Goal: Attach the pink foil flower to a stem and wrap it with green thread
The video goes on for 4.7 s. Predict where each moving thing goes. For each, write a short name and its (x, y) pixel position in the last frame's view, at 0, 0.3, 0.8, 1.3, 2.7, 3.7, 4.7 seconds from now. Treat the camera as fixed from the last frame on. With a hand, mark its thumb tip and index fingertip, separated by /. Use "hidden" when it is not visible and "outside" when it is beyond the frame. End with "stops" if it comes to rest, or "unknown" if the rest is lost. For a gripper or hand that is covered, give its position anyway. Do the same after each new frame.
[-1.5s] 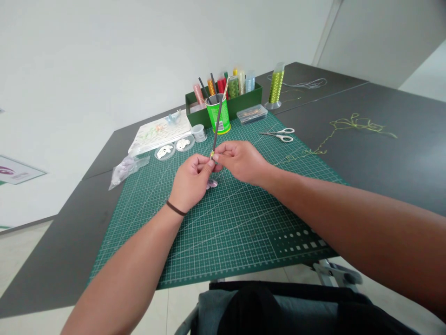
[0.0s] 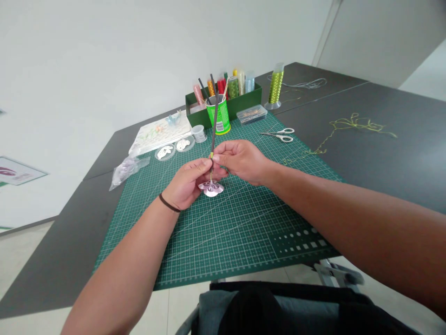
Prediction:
dark stem with pink foil flower: (212, 154) (214, 152) (211, 151) (212, 152) (213, 153) (211, 154) (176, 143)
left hand: (216, 160)/(217, 168) (218, 162)/(214, 164) (213, 160)/(212, 163) (219, 162)/(214, 166) (217, 160)/(213, 154) (216, 159)/(215, 163) (180, 147)/(183, 153)
right hand: (205, 159)/(212, 161) (211, 155)/(213, 158) (214, 153)/(216, 159) (211, 156)/(211, 159) (211, 158)/(214, 164) (209, 161)/(217, 162) (218, 156)/(222, 161)

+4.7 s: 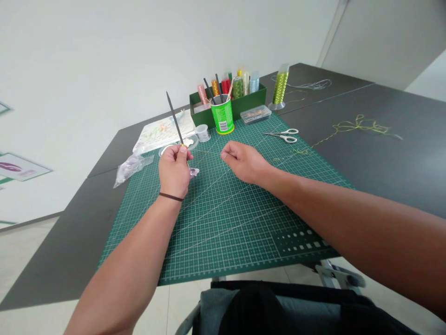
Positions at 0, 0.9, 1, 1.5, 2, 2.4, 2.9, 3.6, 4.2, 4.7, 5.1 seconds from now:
dark stem with pink foil flower: (181, 141) (164, 145) (166, 143) (198, 143) (210, 150) (210, 150) (210, 150) (216, 150) stops
loose green thread: (341, 129) (340, 134) (339, 134) (342, 136) (340, 135) (340, 136) (338, 136) stops
left hand: (185, 146)/(188, 151) (167, 142)/(166, 147) (171, 143)/(171, 147) (199, 150)/(201, 154) (214, 155)/(212, 160) (214, 154)/(213, 160) (215, 154)/(213, 158) (219, 156)/(218, 160) (215, 156)/(214, 160) (217, 155)/(215, 159) (218, 157)/(217, 163)
right hand: (222, 155)/(226, 160) (246, 137)/(242, 142) (251, 136)/(246, 141) (231, 145)/(216, 122) (214, 153)/(211, 152) (209, 156)/(214, 156) (204, 152)/(215, 155) (212, 153)/(216, 157) (214, 156)/(219, 158) (215, 154)/(221, 157) (210, 156)/(214, 150)

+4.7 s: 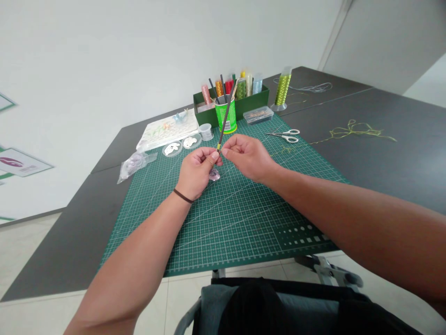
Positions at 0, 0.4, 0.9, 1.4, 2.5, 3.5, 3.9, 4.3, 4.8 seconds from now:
left hand: (223, 151)/(220, 156) (224, 153)/(222, 159) (225, 156)/(221, 163) (226, 155)/(220, 158) (223, 154)/(222, 159) (230, 161)/(225, 161) (223, 158)/(220, 161) stops
right hand: (220, 151)/(226, 154) (216, 151)/(219, 146) (218, 154)/(225, 152) (218, 154)/(224, 154) (220, 153)/(224, 152) (220, 155)/(226, 154) stops

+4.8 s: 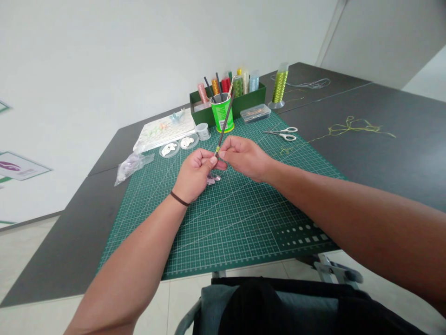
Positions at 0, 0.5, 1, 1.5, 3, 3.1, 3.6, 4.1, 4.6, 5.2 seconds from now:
left hand: (220, 156)/(215, 160) (222, 161)/(217, 165) (220, 162)/(217, 171) (222, 161)/(222, 164) (220, 154)/(220, 159) (222, 155)/(221, 161) (223, 157)/(221, 162) (220, 162)/(220, 170) (221, 164)/(220, 168) (218, 160)/(216, 164)
right hand: (218, 156)/(223, 155) (214, 159)/(219, 157) (212, 161)/(220, 158) (212, 161)/(220, 158) (219, 152)/(223, 153) (218, 152)/(222, 153) (215, 155)/(222, 152) (213, 163)/(216, 161) (213, 162)/(214, 158) (210, 159)/(215, 159)

